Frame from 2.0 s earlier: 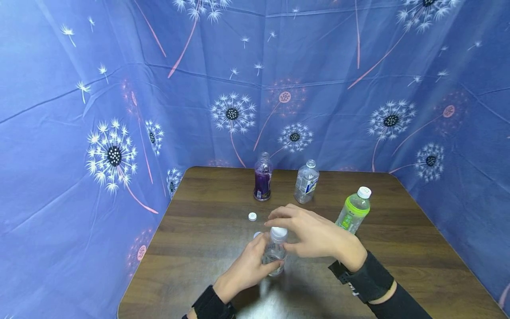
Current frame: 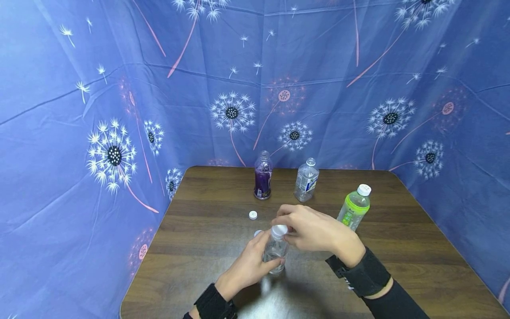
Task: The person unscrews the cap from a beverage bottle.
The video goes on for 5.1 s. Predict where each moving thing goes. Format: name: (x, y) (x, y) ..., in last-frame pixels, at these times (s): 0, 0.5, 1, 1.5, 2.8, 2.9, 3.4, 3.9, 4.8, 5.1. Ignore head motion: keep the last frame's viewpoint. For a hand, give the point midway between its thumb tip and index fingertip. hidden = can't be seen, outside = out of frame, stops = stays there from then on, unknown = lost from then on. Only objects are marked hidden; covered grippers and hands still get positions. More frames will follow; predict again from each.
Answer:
clear bottle with pale label: (276, 253) (276, 251) (275, 252) (276, 252) (304, 228) (306, 227) (314, 220) (316, 218) stops
wide white bottle cap: (280, 229) (279, 229) (279, 230) (278, 229) (311, 205) (314, 204) (322, 196) stops
left hand: (284, 247) (284, 247) (284, 247) (283, 248) (268, 251) (265, 250) (247, 243) (240, 240) (245, 226) (248, 210)
right hand: (279, 235) (279, 235) (279, 236) (276, 242) (308, 212) (311, 210) (322, 201) (323, 200) (321, 198) (306, 214)

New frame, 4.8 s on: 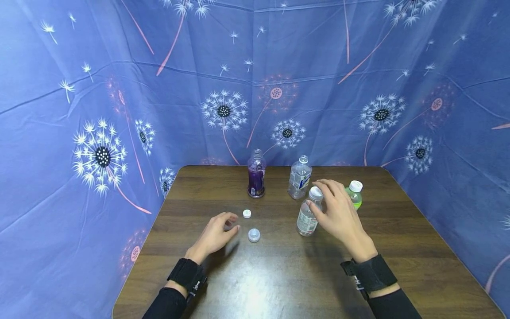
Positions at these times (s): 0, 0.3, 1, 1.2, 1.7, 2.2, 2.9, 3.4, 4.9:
purple-label bottle: (256, 175) (256, 175) (256, 175) (256, 175) (258, 175) (258, 175) (256, 177) (251, 192) (236, 244)
left hand: (238, 225) (241, 209) (242, 186) (246, 177) (255, 166) (257, 167) (256, 169) (252, 183) (236, 237)
right hand: (313, 195) (299, 211) (290, 237) (289, 241) (286, 247) (283, 254) (283, 251) (279, 246) (253, 229)

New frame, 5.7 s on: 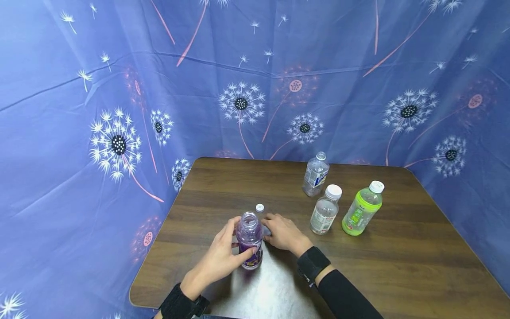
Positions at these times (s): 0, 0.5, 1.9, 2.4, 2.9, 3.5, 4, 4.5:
translucent bottle cap: (267, 230) (268, 228) (252, 214) (247, 222) stops
right hand: (262, 233) (263, 230) (248, 215) (243, 223) (244, 224) (243, 222) (247, 227) (249, 226)

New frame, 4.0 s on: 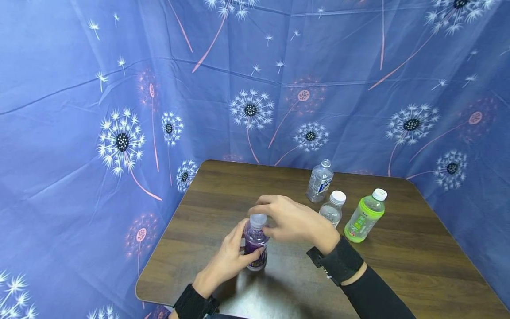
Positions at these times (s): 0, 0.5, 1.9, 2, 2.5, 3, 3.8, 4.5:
purple-label bottle: (256, 245) (256, 244) (256, 244) (256, 244) (256, 246) (257, 247) (286, 247) (339, 244)
translucent bottle cap: (258, 220) (257, 218) (259, 220) (258, 220) (258, 221) (259, 221) (298, 218) (355, 219)
left hand: (260, 238) (260, 237) (260, 238) (260, 238) (260, 239) (261, 240) (266, 254) (267, 261)
right hand: (256, 225) (258, 224) (254, 225) (254, 225) (254, 225) (253, 226) (292, 221) (351, 220)

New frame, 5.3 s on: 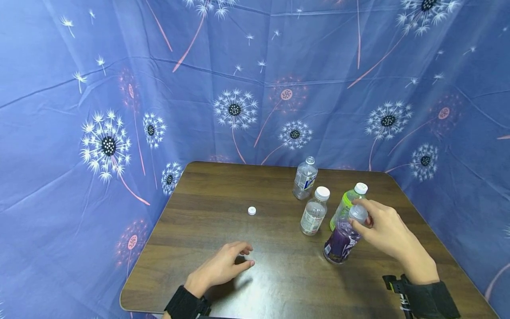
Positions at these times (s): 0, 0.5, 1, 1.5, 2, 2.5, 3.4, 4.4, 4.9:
clear bottle with blue label: (304, 179) (304, 179) (304, 179) (304, 179) (304, 179) (307, 177) (306, 177) (272, 199) (261, 223)
left hand: (255, 260) (260, 250) (275, 226) (284, 206) (293, 184) (302, 170) (308, 166) (274, 188) (262, 212)
right hand: (354, 214) (354, 213) (362, 210) (337, 229) (309, 243) (296, 248) (295, 248) (288, 236) (283, 226)

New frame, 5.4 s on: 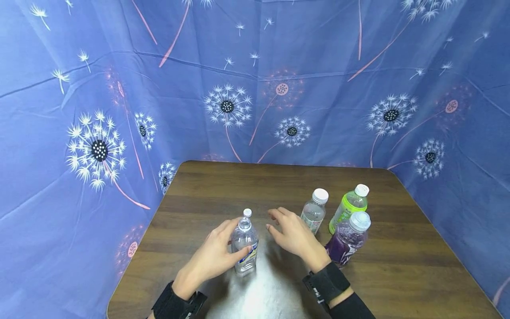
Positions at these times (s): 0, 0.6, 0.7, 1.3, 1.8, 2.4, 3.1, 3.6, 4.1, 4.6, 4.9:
small white bottle cap: (247, 213) (247, 213) (246, 213) (246, 214) (251, 214) (258, 205) (243, 231) stops
right hand: (268, 222) (248, 216) (247, 216) (246, 219) (252, 215) (257, 206) (246, 231) (242, 237) stops

